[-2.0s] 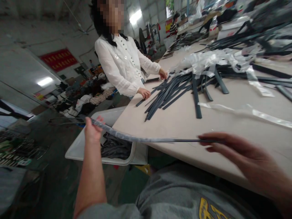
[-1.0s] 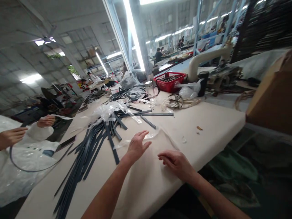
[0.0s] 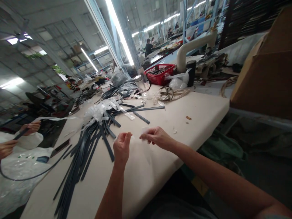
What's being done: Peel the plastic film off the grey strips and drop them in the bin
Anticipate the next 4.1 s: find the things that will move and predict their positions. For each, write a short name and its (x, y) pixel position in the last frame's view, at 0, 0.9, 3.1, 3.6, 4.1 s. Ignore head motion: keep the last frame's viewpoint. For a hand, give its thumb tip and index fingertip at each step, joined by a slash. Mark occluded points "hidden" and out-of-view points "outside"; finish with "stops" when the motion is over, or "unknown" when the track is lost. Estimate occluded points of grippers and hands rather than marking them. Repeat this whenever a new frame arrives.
clear plastic film sleeve: (137, 135) (138, 136) (123, 140) (138, 143) (129, 141)
left hand: (132, 133)/(133, 135) (140, 153)/(145, 155) (129, 136)/(130, 134) (152, 147)/(155, 149) (141, 142)/(142, 143)

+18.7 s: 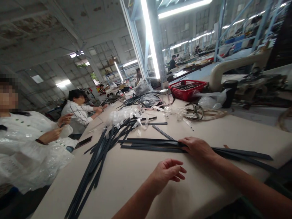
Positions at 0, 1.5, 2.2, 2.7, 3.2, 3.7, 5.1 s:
dark grey strip: hidden hidden (202, 158) (202, 157) (205, 156) (183, 184) (164, 172)
clear plastic film sleeve: hidden hidden hidden (146, 125) (144, 131) (150, 165) (148, 161)

